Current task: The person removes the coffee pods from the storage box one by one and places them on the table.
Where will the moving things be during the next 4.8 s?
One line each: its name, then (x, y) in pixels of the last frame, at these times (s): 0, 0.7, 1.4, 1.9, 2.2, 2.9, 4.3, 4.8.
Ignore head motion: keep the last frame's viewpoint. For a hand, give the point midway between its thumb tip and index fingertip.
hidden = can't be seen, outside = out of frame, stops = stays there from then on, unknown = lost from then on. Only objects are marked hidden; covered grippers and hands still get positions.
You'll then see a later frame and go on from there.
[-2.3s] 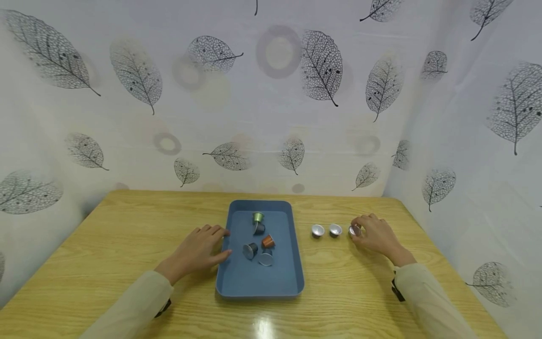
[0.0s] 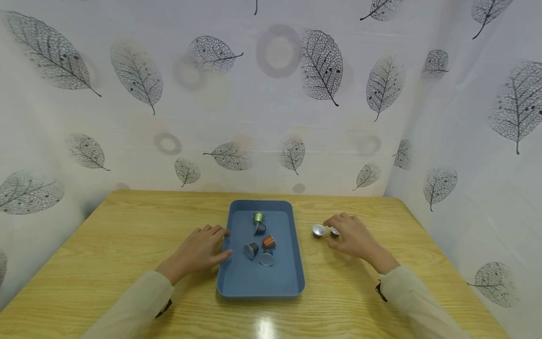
right hand: (325, 233) (305, 239) (287, 248) (277, 254) (272, 256) (267, 259) stops

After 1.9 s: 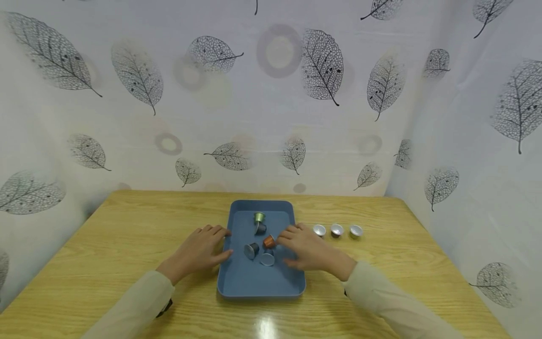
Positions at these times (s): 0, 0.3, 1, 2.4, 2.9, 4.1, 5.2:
dark coffee pod with silver lid: (268, 258) (268, 258) (268, 258) (268, 258) (269, 259) (288, 244) (312, 242)
right hand: (278, 254) (273, 256) (268, 259) (264, 263) (266, 262) (288, 248) (311, 244)

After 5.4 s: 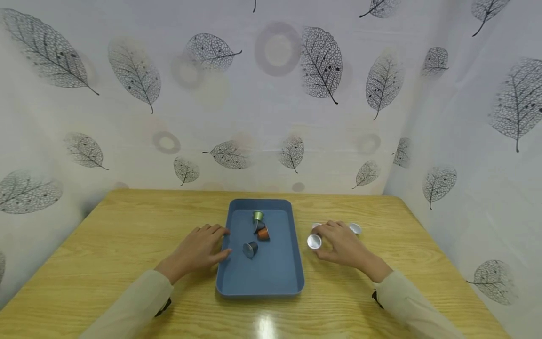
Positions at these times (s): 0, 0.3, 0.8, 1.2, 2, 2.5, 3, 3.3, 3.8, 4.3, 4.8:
right hand: (313, 244) (316, 245) (319, 246) (319, 246) (320, 245) (321, 244) (318, 236) (311, 235) (297, 235) (283, 236) (272, 236)

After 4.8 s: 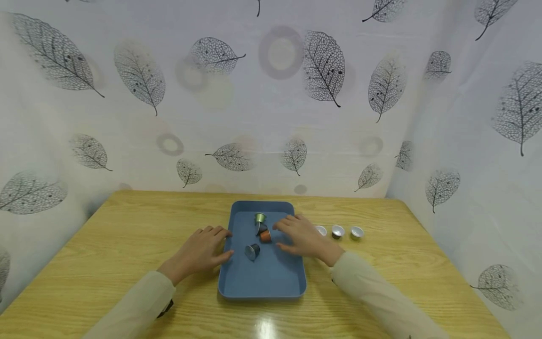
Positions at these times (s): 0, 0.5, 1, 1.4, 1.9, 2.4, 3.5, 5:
orange coffee pod: (266, 236) (266, 236) (266, 236) (266, 236) (267, 238) (268, 237) (282, 234) (321, 232)
right hand: (274, 238) (269, 237) (268, 238) (268, 238) (268, 238) (269, 239) (278, 236) (316, 236)

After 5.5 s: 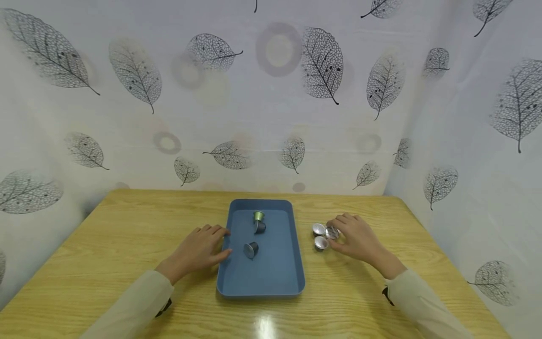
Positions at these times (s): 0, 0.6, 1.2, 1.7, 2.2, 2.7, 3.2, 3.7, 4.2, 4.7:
orange coffee pod: (332, 233) (338, 240) stops
right hand: (328, 236) (335, 242) (336, 245) (335, 244) (335, 243) (333, 239) (320, 238) (305, 240) (289, 245) (273, 249)

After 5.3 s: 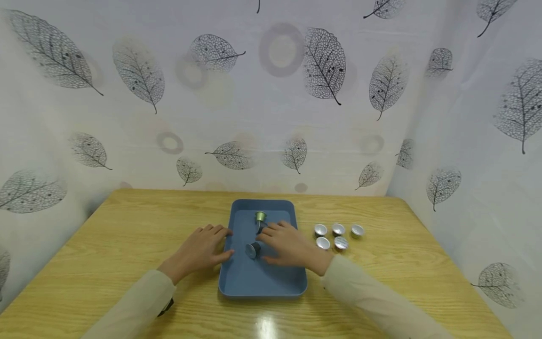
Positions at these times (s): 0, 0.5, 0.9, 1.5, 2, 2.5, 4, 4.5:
dark gray coffee pod: (253, 250) (253, 250) (252, 251) (252, 252) (253, 253) (253, 253) (282, 238) (298, 235)
right hand: (259, 250) (252, 251) (250, 253) (250, 255) (250, 256) (251, 254) (279, 241) (296, 237)

